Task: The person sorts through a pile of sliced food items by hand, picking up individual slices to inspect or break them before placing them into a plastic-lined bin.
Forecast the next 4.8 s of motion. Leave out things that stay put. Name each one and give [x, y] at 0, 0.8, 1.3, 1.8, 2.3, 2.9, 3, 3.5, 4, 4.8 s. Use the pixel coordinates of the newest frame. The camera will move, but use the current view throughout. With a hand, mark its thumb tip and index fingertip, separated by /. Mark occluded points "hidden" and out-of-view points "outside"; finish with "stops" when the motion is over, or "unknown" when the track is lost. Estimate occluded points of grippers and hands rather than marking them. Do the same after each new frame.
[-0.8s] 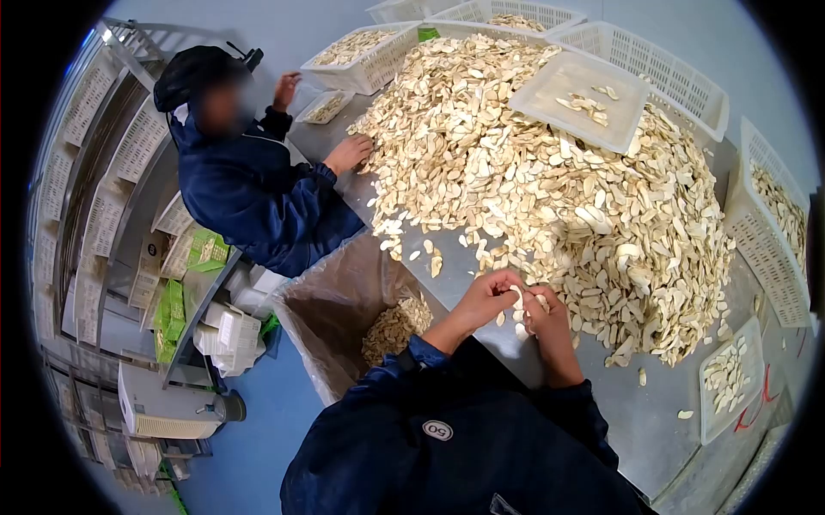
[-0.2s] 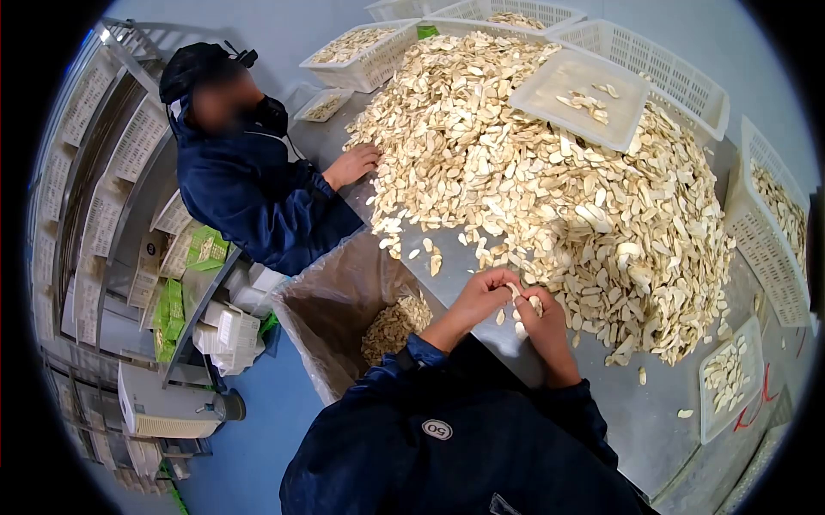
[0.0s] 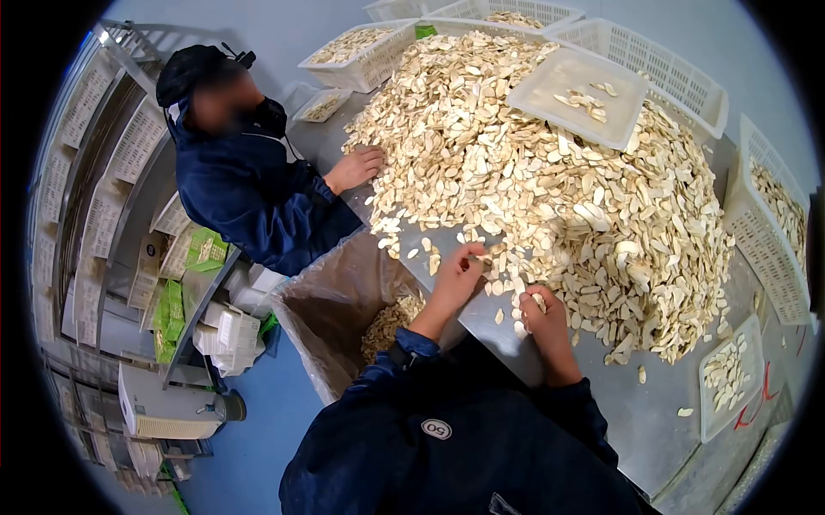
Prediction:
left hand: [479, 265]/[483, 255] [472, 251]/[474, 241] [468, 260]/[471, 253] [497, 273]/[499, 263] [438, 238]/[444, 229] [458, 274]/[456, 269] [450, 271]/[448, 265] [508, 282]/[516, 268] [476, 266]/[479, 254] [483, 273]/[486, 268]
right hand: [521, 299]/[521, 300] [535, 290]/[533, 275] [542, 289]/[543, 270] [555, 285]/[552, 269] [555, 284]/[552, 275] [549, 286]/[545, 276] stops

